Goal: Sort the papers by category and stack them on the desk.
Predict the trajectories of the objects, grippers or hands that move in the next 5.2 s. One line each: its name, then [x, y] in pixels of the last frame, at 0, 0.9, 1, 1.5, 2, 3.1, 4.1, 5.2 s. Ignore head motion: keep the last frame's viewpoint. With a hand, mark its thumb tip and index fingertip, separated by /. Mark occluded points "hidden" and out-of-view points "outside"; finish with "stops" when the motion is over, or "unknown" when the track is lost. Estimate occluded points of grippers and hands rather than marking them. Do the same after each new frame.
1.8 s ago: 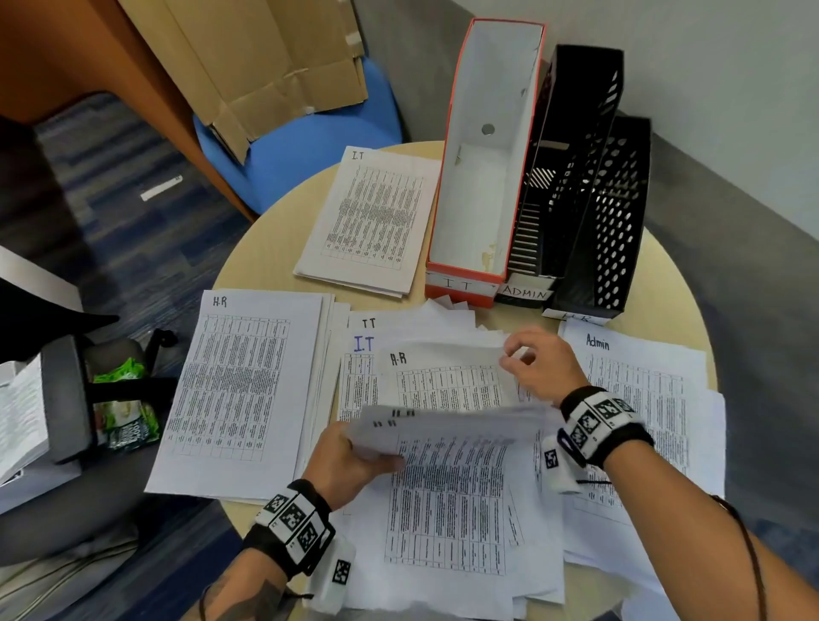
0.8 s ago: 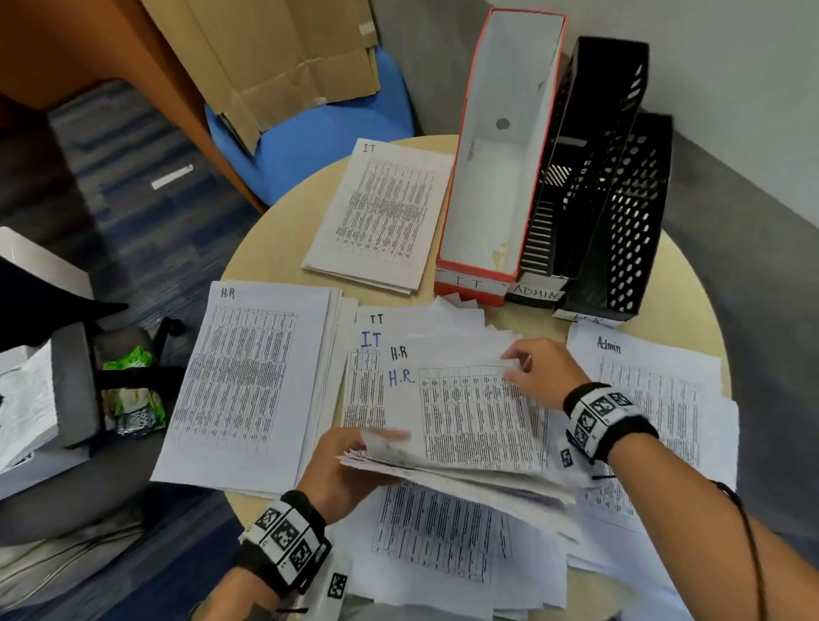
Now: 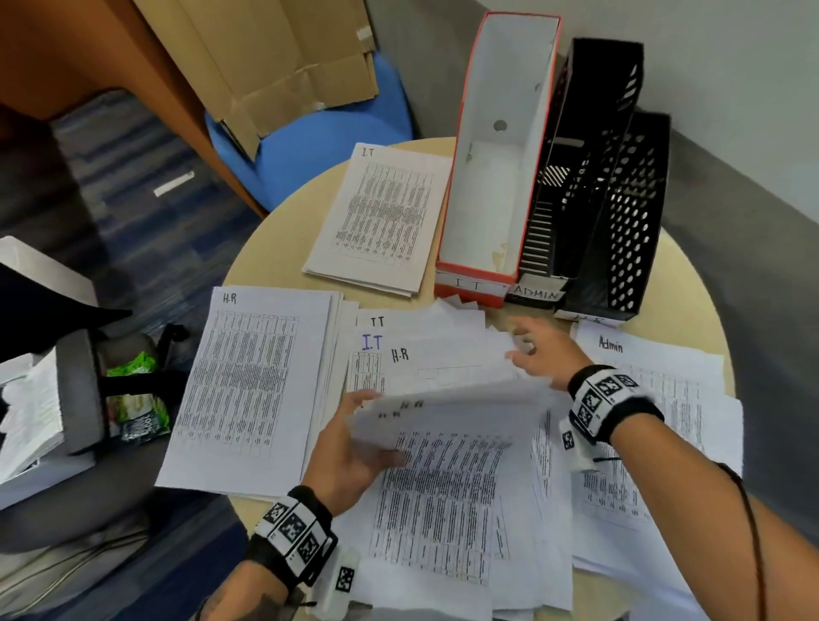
bunch of printed sheets marked H.R: [442, 493] [436, 499] [436, 496] [451, 464] [513, 390] [547, 485] [509, 405] [530, 391]
left hand: [406, 463]/[384, 398] [397, 463]/[394, 443] [397, 462]/[393, 445] [415, 417]/[410, 397] [465, 392]/[452, 350] [473, 474]/[451, 436] [454, 438]/[447, 381] [441, 432]/[389, 357]
right hand: [505, 354]/[505, 321] [507, 335]/[507, 344] [504, 336]/[503, 340] [568, 352]/[552, 365] [563, 391]/[569, 369] [585, 498]/[628, 471] [583, 438]/[595, 411] [637, 382]/[650, 365]

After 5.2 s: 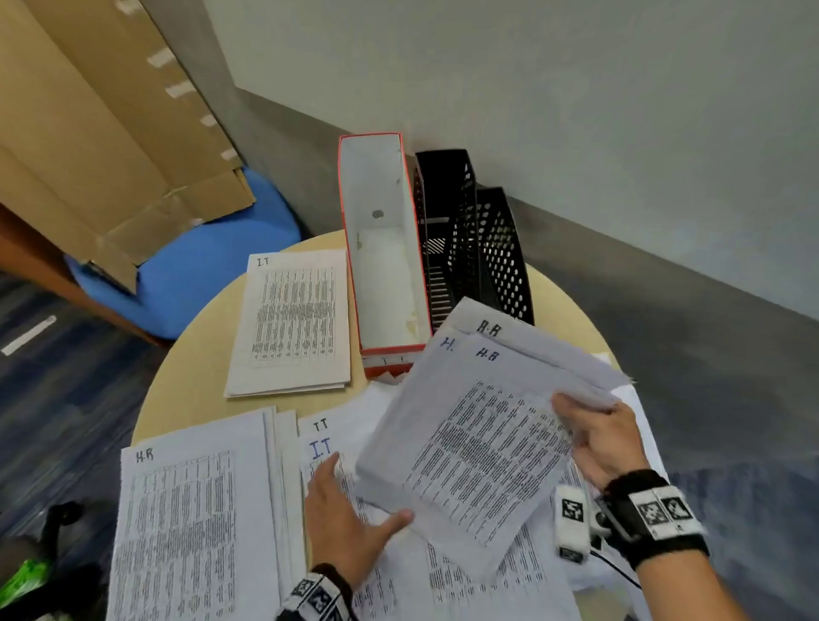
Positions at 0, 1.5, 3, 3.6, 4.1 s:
bunch of printed sheets marked H.R: [480, 442] outside outside [361, 515] [186, 545]
left hand: [415, 513]/[342, 456] [377, 585]/[359, 541] [443, 517]/[431, 487] [309, 473]/[297, 505] [143, 558]/[121, 570]
right hand: [556, 403]/[560, 385] [551, 533]/[555, 523] [545, 465]/[552, 437] [487, 484]/[484, 466] [516, 549]/[511, 537]

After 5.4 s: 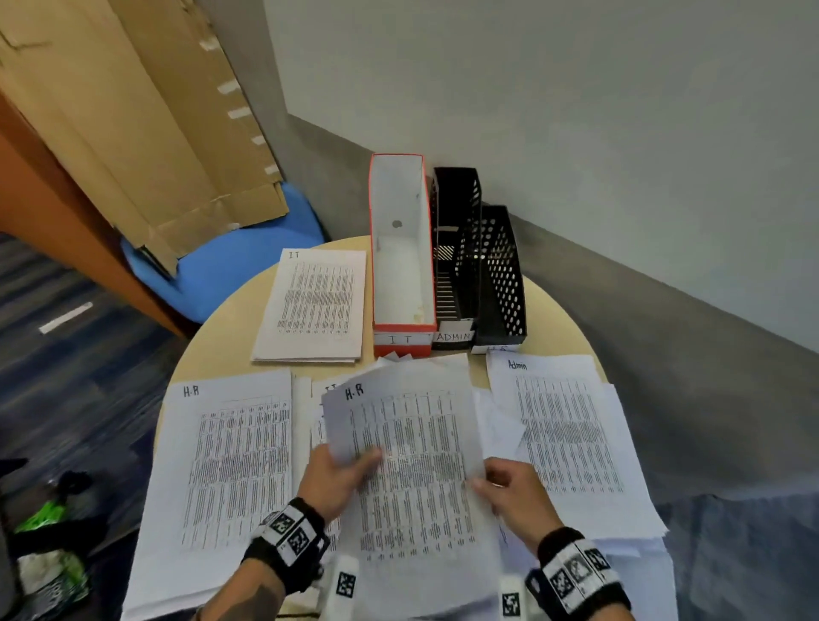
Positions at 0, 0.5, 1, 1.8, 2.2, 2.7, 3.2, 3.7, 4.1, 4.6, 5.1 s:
thin bunch of printed sheets marked H.R: [412, 476] [349, 501] [419, 515] [433, 511] [431, 513] [433, 523] [466, 486] [472, 401] [461, 429] [295, 400] [228, 469]
left hand: [383, 454]/[374, 463] [313, 480]/[308, 483] [399, 481]/[388, 483] [413, 496]/[402, 491] [415, 496]/[398, 490] [411, 490]/[391, 491] [458, 479]/[428, 364] [422, 405]/[418, 383] [419, 436]/[407, 408] [256, 408]/[249, 424] [205, 483]/[161, 465]
right hand: [472, 479]/[465, 475] [504, 492]/[503, 492] [504, 485]/[506, 470] [534, 424]/[539, 419] [539, 428]/[554, 433] [561, 463]/[564, 462] [512, 466]/[512, 462] [536, 413]/[537, 405] [482, 438]/[505, 421] [482, 466]/[482, 453] [444, 514]/[498, 457]

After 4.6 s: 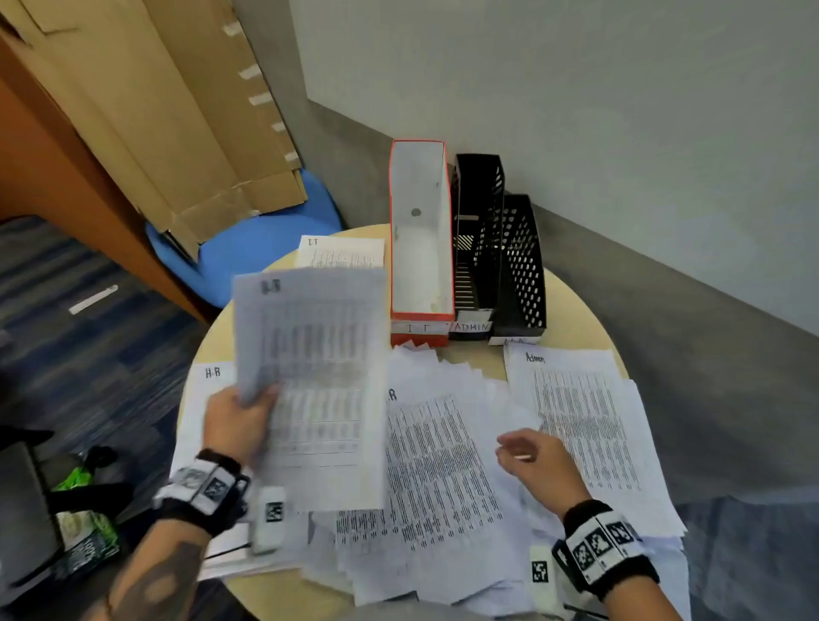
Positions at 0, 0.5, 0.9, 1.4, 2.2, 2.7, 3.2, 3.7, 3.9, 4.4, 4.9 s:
thin bunch of printed sheets marked H.R: [314, 384] [247, 449] [237, 445] [237, 445] [237, 445] [237, 445] hidden hidden hidden hidden hidden
single printed sheet marked H.R: [439, 467] [439, 467] [439, 467] [439, 467] [431, 469] [326, 423] [228, 447] stops
bunch of printed sheets marked IT: [365, 528] [365, 528] [365, 528] [365, 528] [365, 528] [365, 528] [365, 528] [306, 490] [336, 482] [478, 467] [438, 484]
left hand: [276, 390]/[269, 406] [226, 461]/[184, 442] [381, 460]/[364, 438] [420, 489]/[410, 457] [422, 474]/[398, 446] [306, 418]/[298, 439] [215, 444]/[181, 438] [361, 458]/[332, 436] [357, 439]/[339, 418] [402, 479]/[405, 469] [400, 463]/[353, 436]
right hand: [498, 456]/[498, 443] [458, 502]/[513, 448] [471, 503]/[515, 458] [511, 508]/[514, 481] [503, 478]/[502, 475] [434, 499]/[442, 490] [429, 498]/[470, 474] [432, 505]/[489, 468] [437, 513]/[472, 479] [469, 484]/[490, 474] [485, 496]/[501, 474]

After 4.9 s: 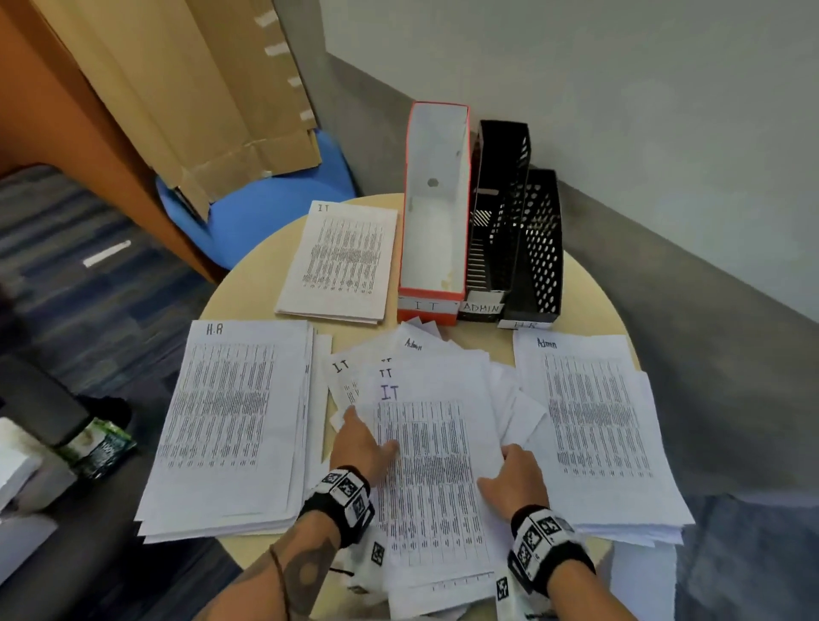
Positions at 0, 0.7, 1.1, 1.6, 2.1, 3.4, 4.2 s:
bunch of printed sheets marked IT: [429, 474] [432, 496] [481, 476] [387, 507] [396, 492] [389, 459] [380, 476]
left hand: [397, 439]/[352, 409] [430, 463]/[388, 470] [383, 445]/[363, 435] [386, 459]/[361, 429] [401, 479]/[385, 461] [393, 452]/[391, 446] [381, 477]/[397, 470]
right hand: [480, 479]/[498, 458] [511, 478]/[517, 494] [552, 483]/[545, 475] [495, 430]/[491, 412] [445, 435]/[449, 393] [450, 368]/[444, 371] [451, 407]/[446, 393]

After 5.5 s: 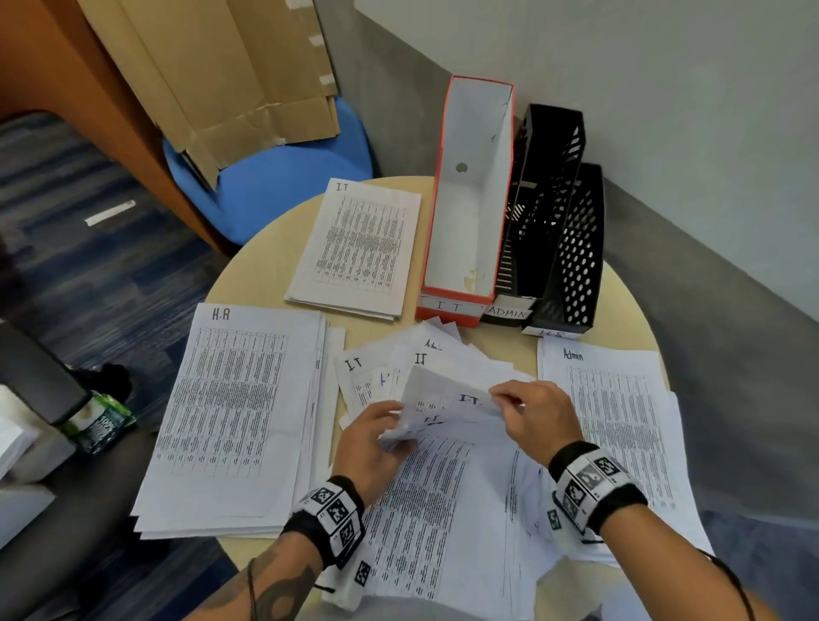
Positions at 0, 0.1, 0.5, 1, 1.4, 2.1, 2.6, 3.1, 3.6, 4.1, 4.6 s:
left hand: [416, 442]/[416, 429] [420, 443]/[418, 430] [423, 436]/[420, 419] [429, 474]/[428, 466] [429, 443]/[422, 442] [425, 451]/[423, 442] [425, 461]/[425, 450] [417, 456]/[421, 441] [425, 440]/[432, 426] [425, 415]/[420, 401] [409, 437]/[411, 443]
right hand: [497, 397]/[489, 393] [495, 395]/[487, 395] [489, 400]/[486, 403] [487, 401]/[480, 406] [490, 403]/[483, 399] [472, 424]/[461, 415] [459, 432]/[456, 437] [460, 426]/[452, 412] [455, 428]/[443, 399] [450, 448]/[456, 416] [463, 351]/[466, 353]

